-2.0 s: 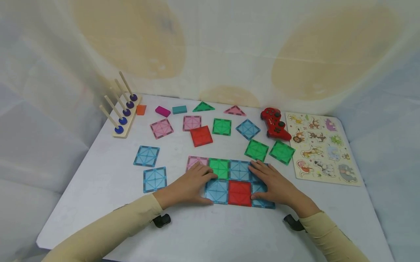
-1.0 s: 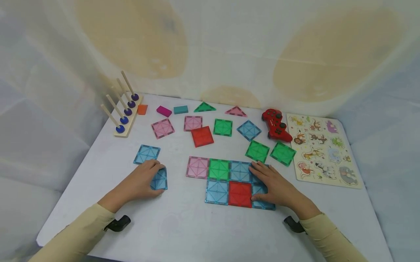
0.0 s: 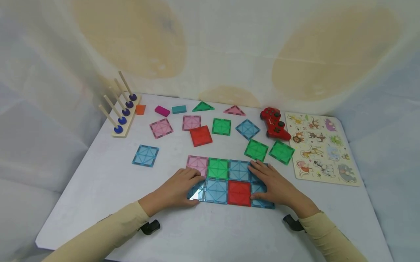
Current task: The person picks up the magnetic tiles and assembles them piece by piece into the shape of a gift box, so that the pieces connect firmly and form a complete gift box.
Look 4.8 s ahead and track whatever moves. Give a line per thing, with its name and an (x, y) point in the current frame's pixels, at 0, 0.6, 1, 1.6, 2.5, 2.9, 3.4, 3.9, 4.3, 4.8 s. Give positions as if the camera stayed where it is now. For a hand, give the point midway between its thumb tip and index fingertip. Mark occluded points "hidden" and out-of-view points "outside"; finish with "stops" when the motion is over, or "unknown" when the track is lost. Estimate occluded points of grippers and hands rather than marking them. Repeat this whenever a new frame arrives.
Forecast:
green square magnetic tile: (256, 151) (256, 151) (256, 151) (256, 150) (233, 150) stops
left hand: (203, 190) (204, 182) stops

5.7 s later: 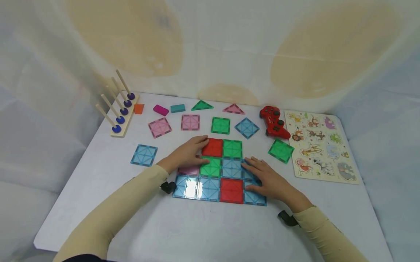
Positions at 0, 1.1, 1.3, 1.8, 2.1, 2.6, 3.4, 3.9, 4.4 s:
blue square magnetic tile: (144, 155) (144, 155) (144, 155) (144, 155) (150, 155) (187, 169) (220, 191) (229, 207) (232, 209)
left hand: (210, 152) (199, 160) (182, 157) (150, 157) (155, 156) (192, 168) (225, 192) (235, 207) (237, 211)

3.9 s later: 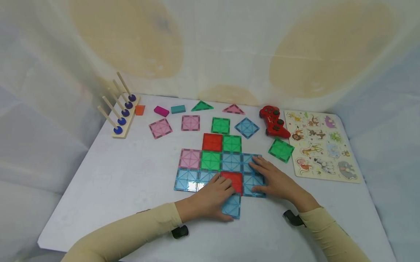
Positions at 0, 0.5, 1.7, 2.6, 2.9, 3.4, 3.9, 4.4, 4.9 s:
green square magnetic tile: (220, 126) (220, 126) (220, 126) (218, 125) (214, 124) (212, 135) (209, 157) (208, 182) (207, 188)
left hand: (235, 206) (237, 210) (211, 134) (216, 124) (212, 125) (209, 136) (206, 159) (206, 182) (205, 187)

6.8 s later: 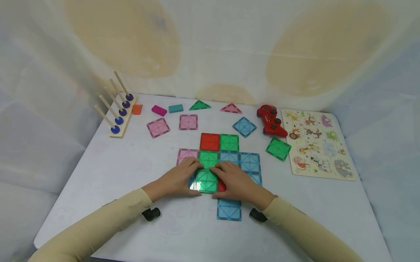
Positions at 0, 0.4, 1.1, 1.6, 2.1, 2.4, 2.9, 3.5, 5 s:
green square magnetic tile: (206, 181) (206, 181) (207, 181) (207, 181) (207, 181) (208, 187) (207, 184) (208, 181) (207, 171)
left hand: (203, 180) (199, 180) (200, 180) (200, 180) (200, 178) (201, 178) (202, 181) (201, 180) (201, 165)
right hand: (211, 183) (211, 182) (211, 181) (211, 181) (212, 182) (212, 186) (211, 184) (212, 181) (212, 172)

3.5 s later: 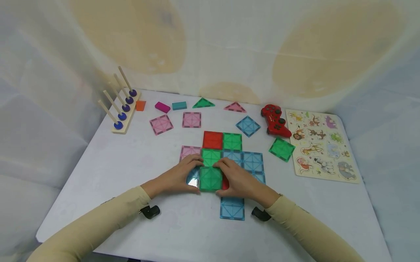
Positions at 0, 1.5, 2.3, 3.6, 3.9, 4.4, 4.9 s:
green square magnetic tile: (211, 180) (210, 169) (215, 171) (211, 179) stops
blue square magnetic tile: hidden (209, 172) (191, 170) (196, 181) (196, 184) (206, 200) (208, 202)
left hand: (203, 179) (204, 164) (191, 162) (198, 176) (199, 184) (208, 200) (210, 204)
right hand: (215, 180) (215, 171) (221, 172) (217, 180) (224, 181) stops

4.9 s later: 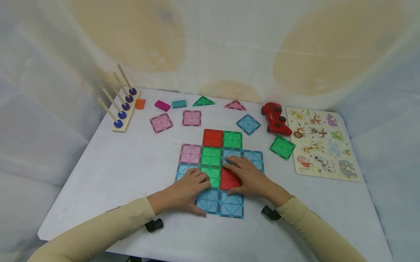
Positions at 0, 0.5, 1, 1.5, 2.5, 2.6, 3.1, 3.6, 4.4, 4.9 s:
blue square magnetic tile: (232, 205) (232, 205) (230, 201) (229, 200) (230, 191) (230, 191) (229, 190) (229, 189) (226, 200) (229, 191)
blue square magnetic tile: (207, 201) (208, 203) (206, 199) (205, 197) (206, 187) (206, 188) (206, 187) (206, 186) (203, 196) (206, 187)
left hand: (210, 203) (214, 195) unknown
right hand: (225, 179) (230, 178) (241, 170) (253, 159) (253, 156) (254, 154) (257, 155) (258, 150) (250, 149) (249, 148)

